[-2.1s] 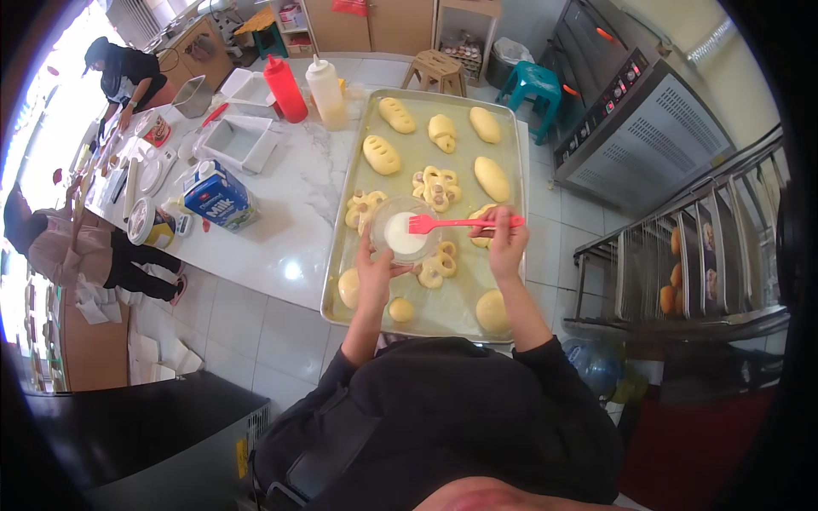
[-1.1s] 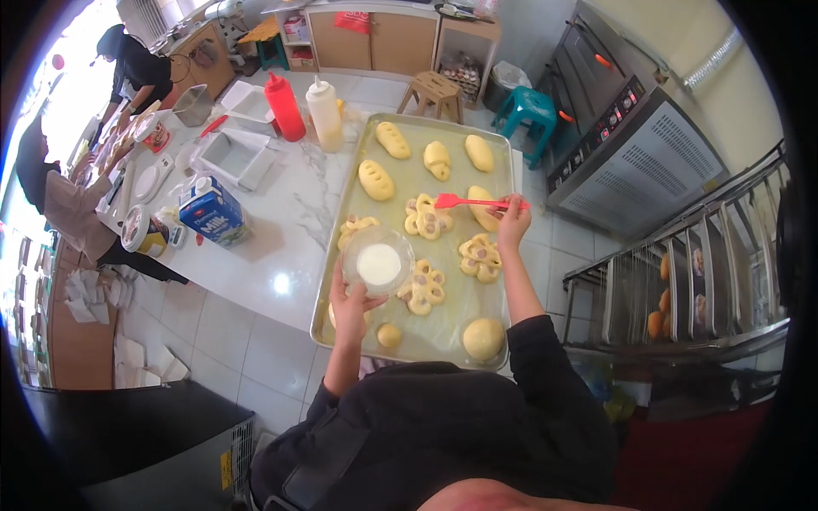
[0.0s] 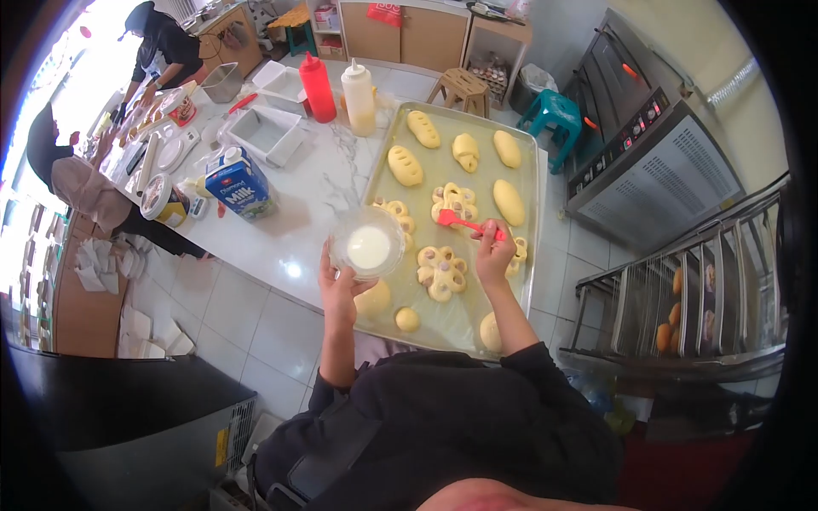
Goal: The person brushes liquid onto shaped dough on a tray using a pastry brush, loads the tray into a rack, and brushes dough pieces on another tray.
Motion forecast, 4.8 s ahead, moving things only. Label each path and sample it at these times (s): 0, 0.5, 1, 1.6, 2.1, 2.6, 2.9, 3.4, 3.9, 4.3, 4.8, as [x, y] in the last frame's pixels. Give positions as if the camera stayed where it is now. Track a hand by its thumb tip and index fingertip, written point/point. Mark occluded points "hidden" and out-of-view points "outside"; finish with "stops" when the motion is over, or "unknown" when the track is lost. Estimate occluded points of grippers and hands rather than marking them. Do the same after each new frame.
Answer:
clear glass bowl: [367, 244] [437, 243] [447, 247] [434, 244] [421, 262] [453, 283] [531, 334] [627, 364] [644, 301] [631, 219] [593, 184]
red silicone pastry brush: [472, 226] [498, 242] [541, 215] [553, 209] [549, 219] [560, 291] [572, 344] [644, 369] [661, 293] [656, 201] [608, 129]
left hand: [353, 266]/[333, 239] [418, 263]/[403, 229] [429, 266]/[413, 234] [418, 264]/[402, 231] [406, 285]/[388, 251] [429, 298]/[426, 257] [505, 341]/[514, 302] [614, 373]/[617, 339] [637, 299]/[630, 282] [620, 213]/[612, 205] [591, 197]/[575, 190]
right hand: [493, 222]/[483, 228] [536, 229]/[520, 241] [587, 208]/[573, 214] [583, 212]/[570, 213] [576, 225]/[564, 225] [613, 298]/[595, 302] [611, 345]/[595, 348] [654, 367]/[646, 354] [661, 288]/[650, 279] [660, 192]/[652, 193] [607, 113]/[602, 111]

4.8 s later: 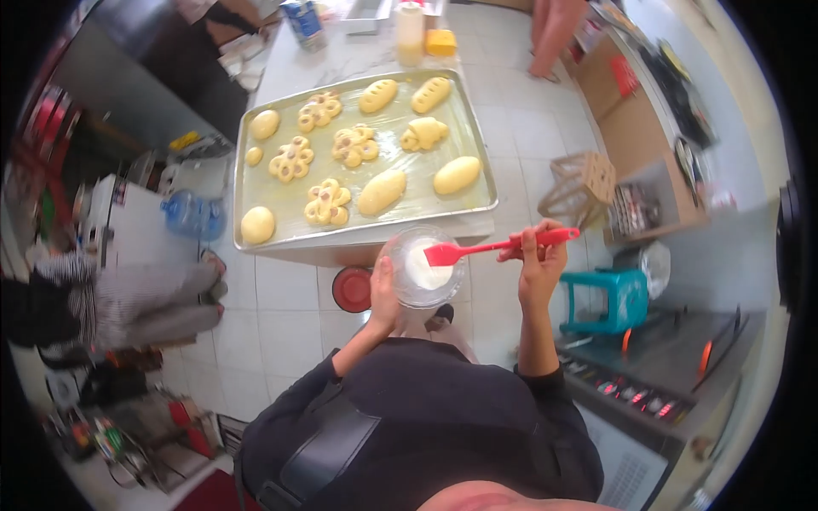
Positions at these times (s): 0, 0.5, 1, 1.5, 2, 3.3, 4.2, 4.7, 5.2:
clear glass bowl: [423, 267] [312, 273] [361, 283] [375, 309] [352, 313] [406, 216] [371, 214] [374, 199] [370, 200]
red silicone pastry brush: [501, 244] [426, 181] [437, 155] [434, 139] [387, 176] [455, 162] [519, 150] [501, 164] [510, 130]
left hand: [384, 255]/[399, 239] [283, 296]/[282, 278] [345, 317]/[335, 303] [366, 347]/[350, 332] [338, 348]/[327, 331] [377, 237]/[372, 219] [346, 235]/[338, 223] [347, 215]/[341, 205] [343, 217]/[337, 206]
right hand: [528, 231]/[532, 226] [443, 167]/[448, 166] [444, 146]/[449, 142] [445, 121]/[448, 118] [390, 166]/[394, 163] [458, 146]/[462, 141] [529, 146]/[534, 143] [511, 163]/[516, 160] [520, 119]/[524, 121]

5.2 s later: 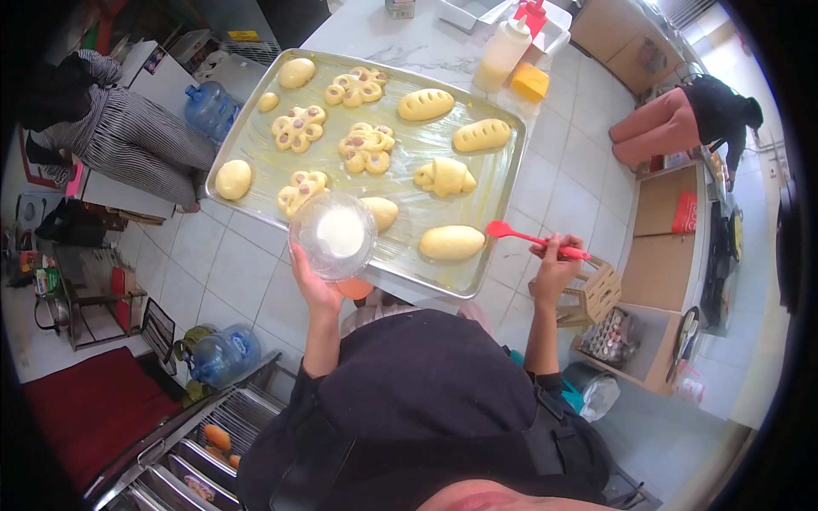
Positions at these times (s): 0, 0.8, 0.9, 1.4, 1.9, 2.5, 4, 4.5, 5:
clear glass bowl: [334, 235] [326, 241] [327, 240] [328, 242] [379, 239] [372, 227] [385, 221] [388, 224] [374, 220]
red silicone pastry brush: [536, 239] [496, 228] [479, 234] [468, 274] [497, 244] [497, 182] [521, 198] [496, 182] [460, 195]
left hand: [292, 244]/[299, 221] [287, 252]/[293, 228] [287, 251]/[294, 227] [287, 253]/[294, 229] [338, 238]/[349, 216] [330, 233]/[339, 212] [345, 219]/[356, 200] [348, 223]/[355, 204] [331, 222]/[343, 201]
right hand: [554, 234]/[557, 239] [521, 216]/[523, 220] [502, 219]/[504, 223] [475, 276]/[480, 278] [519, 242]/[528, 245] [520, 175]/[525, 181] [555, 194]/[557, 200] [527, 178]/[530, 185] [469, 191]/[476, 195]

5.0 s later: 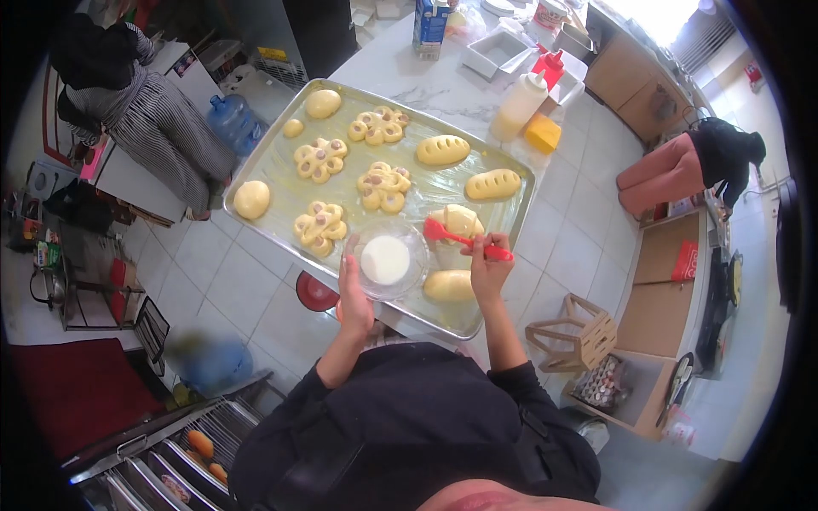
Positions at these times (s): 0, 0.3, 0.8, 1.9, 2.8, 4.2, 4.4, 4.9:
clear glass bowl: [386, 258] [381, 259] [393, 274] [409, 305] [408, 295] [443, 252] [433, 255] [429, 258]
red silicone pastry brush: [468, 241] [505, 245] [498, 213] [511, 249] [479, 194] [543, 198] [569, 200] [545, 204]
left hand: [346, 255]/[358, 237] [342, 257]/[351, 238] [353, 269]/[363, 248] [370, 318]/[373, 293] [374, 315]/[369, 288] [410, 265]/[402, 243] [401, 270]/[393, 248] [395, 272]/[387, 250]
right hand: [477, 238]/[483, 243] [522, 247]/[527, 253] [519, 205]/[522, 210] [527, 246]/[529, 251] [481, 177]/[489, 185] [574, 189]/[559, 198] [581, 200]/[573, 205] [559, 206]/[553, 210]

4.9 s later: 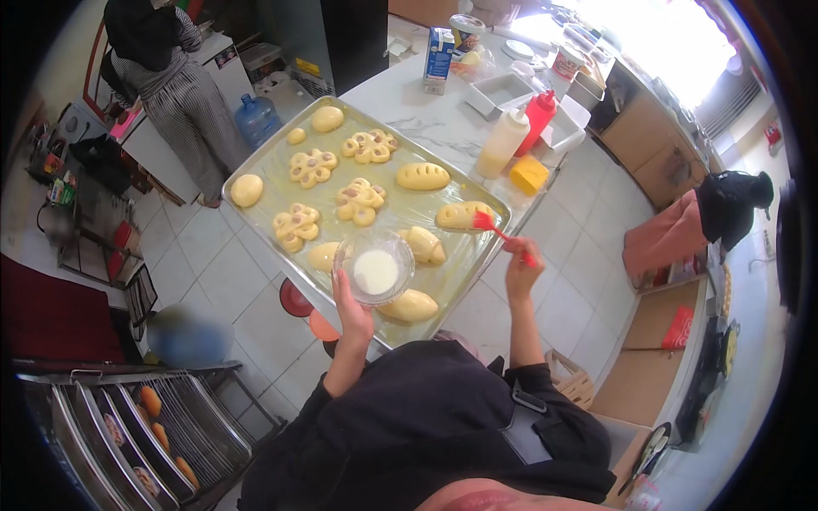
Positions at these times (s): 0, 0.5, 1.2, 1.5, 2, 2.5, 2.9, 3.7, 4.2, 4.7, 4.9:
clear glass bowl: [374, 267] [369, 269] [368, 274] [365, 274] [364, 276] [363, 273] [364, 274] [384, 250] [379, 247] [363, 252] [360, 255]
red silicone pastry brush: [504, 236] [481, 228] [501, 209] [519, 214] [464, 224] [496, 236] [526, 238] [439, 250] [456, 180] [428, 206] [425, 203]
left hand: [337, 271]/[339, 252] [331, 274]/[334, 255] [331, 279]/[335, 259] [329, 280]/[331, 260] [327, 282]/[329, 263] [325, 280]/[327, 260] [327, 280]/[330, 259] [352, 250]/[355, 234] [346, 249]/[346, 232] [326, 259]/[331, 240] unknown
right hand: [518, 240]/[512, 243] [502, 229]/[494, 233] [531, 192]/[521, 205] [551, 200]/[538, 215] [483, 214]/[476, 221] [516, 240]/[504, 246] [536, 239]/[528, 244] [464, 231]/[450, 250] [492, 174]/[477, 186] [434, 209]/[430, 212] [437, 207]/[431, 209]

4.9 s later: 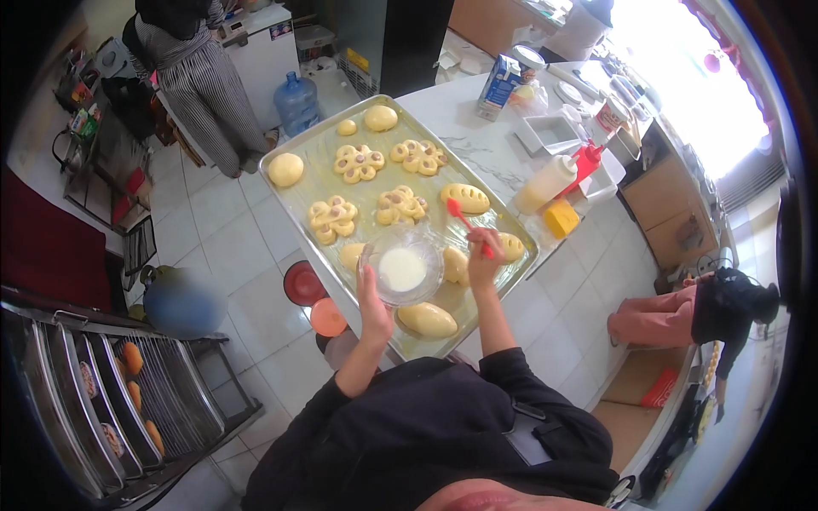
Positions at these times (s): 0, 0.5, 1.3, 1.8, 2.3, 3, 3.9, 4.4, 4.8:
clear glass bowl: [403, 265] [394, 273] [376, 279] [384, 277] [386, 278] [386, 284] [372, 281] [367, 282] [376, 284]
red silicone pastry brush: [470, 227] [463, 219] [504, 197] [523, 221] [462, 247] [484, 216] [496, 181] [480, 214] [479, 222]
right hand: [481, 233]/[475, 234] [479, 222]/[473, 224] [534, 186]/[521, 196] [551, 219]/[537, 225] [506, 244]/[488, 252] [536, 205]/[519, 216] [513, 157]/[507, 176] [488, 210]/[488, 220] [491, 224]/[491, 226]

